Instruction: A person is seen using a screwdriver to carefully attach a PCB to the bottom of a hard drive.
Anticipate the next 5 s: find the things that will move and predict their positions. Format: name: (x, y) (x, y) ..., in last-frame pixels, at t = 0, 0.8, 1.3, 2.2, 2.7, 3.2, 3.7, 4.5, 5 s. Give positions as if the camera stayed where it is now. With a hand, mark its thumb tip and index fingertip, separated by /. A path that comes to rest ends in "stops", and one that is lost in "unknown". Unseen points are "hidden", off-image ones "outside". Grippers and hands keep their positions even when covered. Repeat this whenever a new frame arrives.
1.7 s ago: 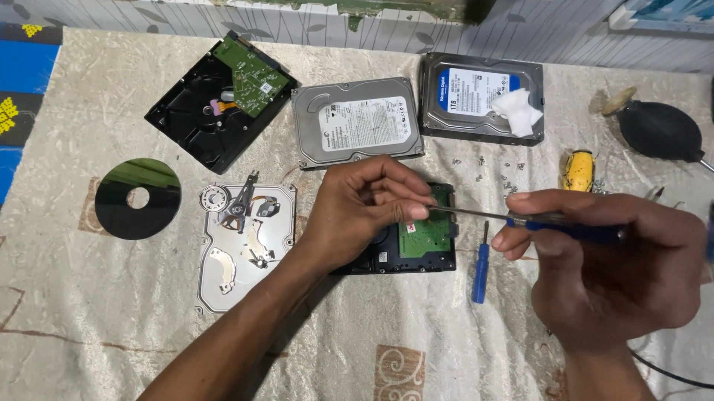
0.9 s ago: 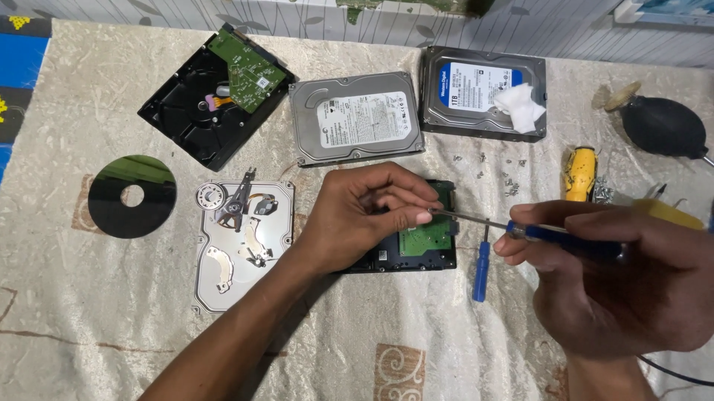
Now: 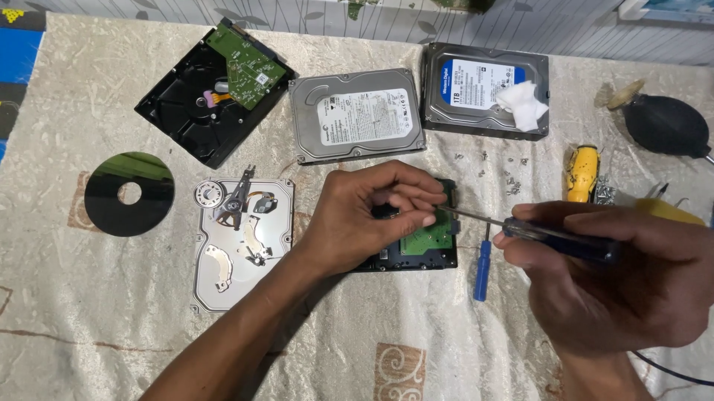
long screwdriver with translucent blue handle: (518, 227) (535, 204) (558, 194) (506, 201) (501, 210) (499, 206) (476, 206) (444, 177) (449, 175)
left hand: (437, 223)/(440, 189) (433, 249)/(423, 245) (422, 251)/(431, 248) (407, 204)/(408, 176) (409, 206)/(404, 175) (409, 206)/(398, 172) (406, 189)/(411, 177) (400, 183)/(408, 169) (408, 187)/(415, 168)
right hand: (507, 227)/(579, 223) (554, 181)/(586, 187) (592, 178)/(619, 171) (530, 202)/(567, 194) (502, 212)/(543, 199) (504, 205)/(552, 200) (470, 211)/(521, 207) (439, 185)/(467, 160) (438, 186)/(473, 156)

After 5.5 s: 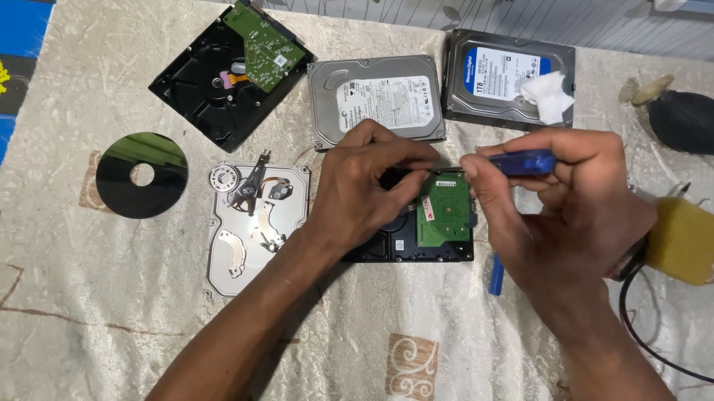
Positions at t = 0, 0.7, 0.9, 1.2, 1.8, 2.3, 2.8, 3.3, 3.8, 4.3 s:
long screwdriver with translucent blue handle: (484, 165) (459, 151) (457, 151) (452, 148) (448, 145) (449, 145) (448, 146) (450, 143) (448, 147) (459, 147)
left hand: (428, 174)/(435, 151) (415, 177)/(428, 155) (418, 177)/(429, 158) (416, 174)/(427, 156) (413, 174)/(424, 156) (409, 164)/(426, 144) (439, 171)/(441, 161) (428, 174)/(438, 161) (414, 181)/(428, 167) (433, 168)/(431, 159)
right hand: (468, 160)/(525, 146) (431, 147)/(482, 128) (430, 145)/(478, 127) (427, 143)/(472, 125) (424, 138)/(466, 120) (427, 141)/(468, 111) (432, 145)/(470, 98) (457, 129)/(475, 99) (451, 134)/(468, 108) (439, 142)/(488, 112)

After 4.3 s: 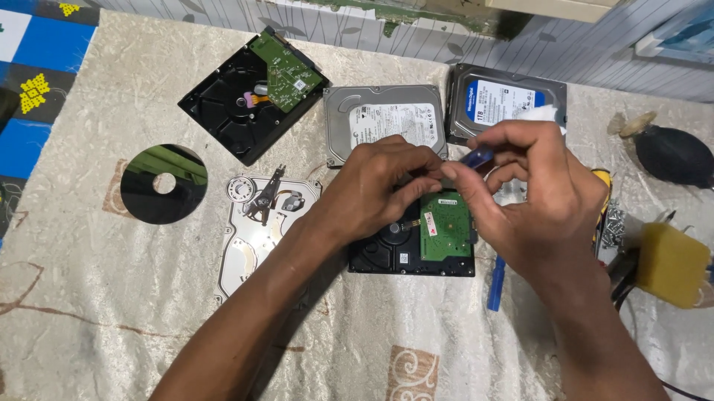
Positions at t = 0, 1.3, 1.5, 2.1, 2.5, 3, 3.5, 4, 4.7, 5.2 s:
long screwdriver with translucent blue handle: (463, 167) (455, 164) (449, 166) (450, 163) (482, 161) (627, 154) (625, 163) (635, 165) (589, 237) (577, 233)
left hand: (438, 185)/(437, 178) (452, 207)/(447, 176) (446, 194)/(435, 183) (444, 189)/(440, 184) (436, 198)/(445, 158) (494, 174)/(499, 169) (566, 155)/(541, 186) (531, 173)/(542, 171) (466, 194)/(459, 177) (469, 200)/(460, 183)
right hand: (445, 162)/(489, 137) (453, 159)/(461, 144) (445, 175)/(454, 140) (445, 171)/(451, 147) (487, 155)/(491, 144) (650, 140)/(670, 137) (641, 148)/(659, 144) (658, 154)/(673, 151) (655, 251)/(668, 239) (641, 234)/(655, 241)

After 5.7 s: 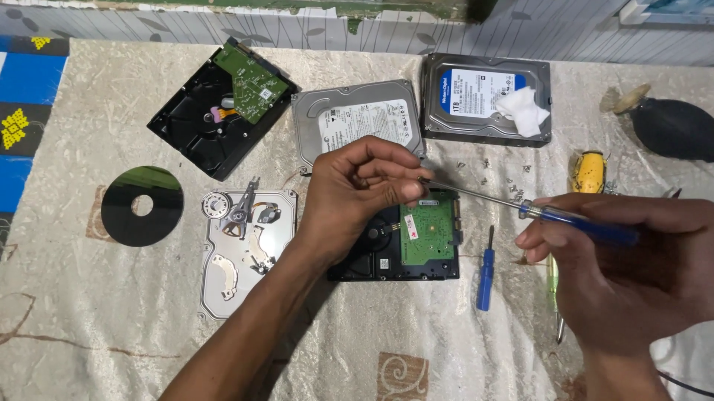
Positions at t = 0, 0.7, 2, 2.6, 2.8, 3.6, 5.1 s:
long screwdriver with translucent blue handle: (529, 209) (527, 219) (513, 196) (511, 207) (512, 208) (506, 212) (508, 215)
tiny metal screw: (424, 182) (433, 196) (407, 179) stops
left hand: (421, 193)/(414, 164) (441, 210)/(445, 190) (400, 173)/(401, 166) (403, 179)/(409, 169) (403, 179)/(407, 170) stops
right hand: (554, 198)/(566, 220) (526, 225)/(571, 220) (520, 197)/(509, 189) (494, 198)/(491, 195) (493, 201)/(493, 196) (484, 211)/(488, 205) (489, 213)/(491, 203)

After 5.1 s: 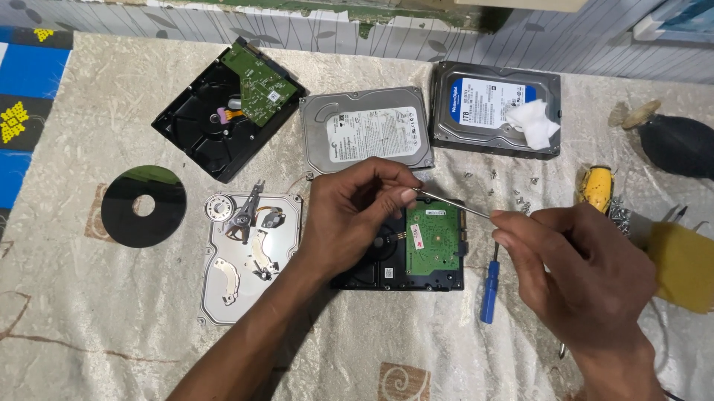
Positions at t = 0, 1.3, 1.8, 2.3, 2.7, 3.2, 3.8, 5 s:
long screwdriver with translucent blue handle: (520, 229) (520, 229) (522, 230) (547, 231) (567, 250) (558, 256) (552, 262) (545, 266)
tiny metal screw: (415, 189) (416, 186) (420, 188) (423, 196) (440, 213) (449, 219) (453, 226) (447, 226)
left hand: (414, 194)/(415, 185) (414, 194)/(416, 181) (416, 198)/(417, 175) (423, 206)/(422, 175) (438, 219)/(436, 186) (448, 228)/(449, 197) (453, 233)/(455, 209) (449, 235)/(451, 209)
right hand: (500, 227)/(502, 217) (499, 226)/(502, 216) (497, 226)/(503, 215) (522, 230)/(552, 226) (584, 244)/(589, 242) (566, 247)/(563, 255) (502, 248)/(500, 238) (512, 260)/(504, 243)

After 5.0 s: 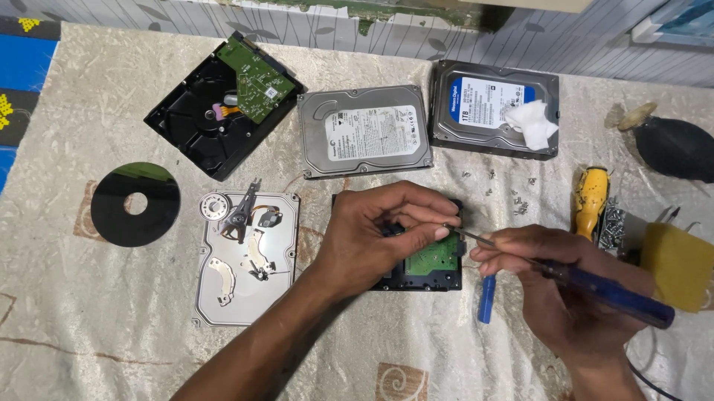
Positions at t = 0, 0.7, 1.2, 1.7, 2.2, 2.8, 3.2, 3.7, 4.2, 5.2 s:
long screwdriver with translucent blue handle: (544, 267) (561, 262) (548, 264) (557, 231) (529, 214) (557, 271) (486, 302) (482, 312) stops
tiny metal screw: (447, 226) (452, 226) (452, 229) (446, 221) (445, 217) (443, 212) (441, 208) (441, 212) (442, 215) (444, 217)
left hand: (449, 236)/(452, 209) (454, 235)/(455, 203) (455, 236)/(456, 209) (447, 224)/(452, 204) (449, 226)/(465, 211) (436, 213)/(433, 196) (439, 219)/(451, 208) (438, 222)/(451, 210) (441, 227)/(457, 219) (439, 231)/(458, 217)
right hand: (511, 261)/(504, 244) (519, 252)/(520, 241) (499, 249)/(503, 248) (497, 221)/(504, 222) (491, 216)/(485, 224) (500, 249)/(516, 244) (470, 267)/(458, 246) (468, 300)/(462, 252) (462, 319)/(463, 275) (463, 310)/(466, 275)

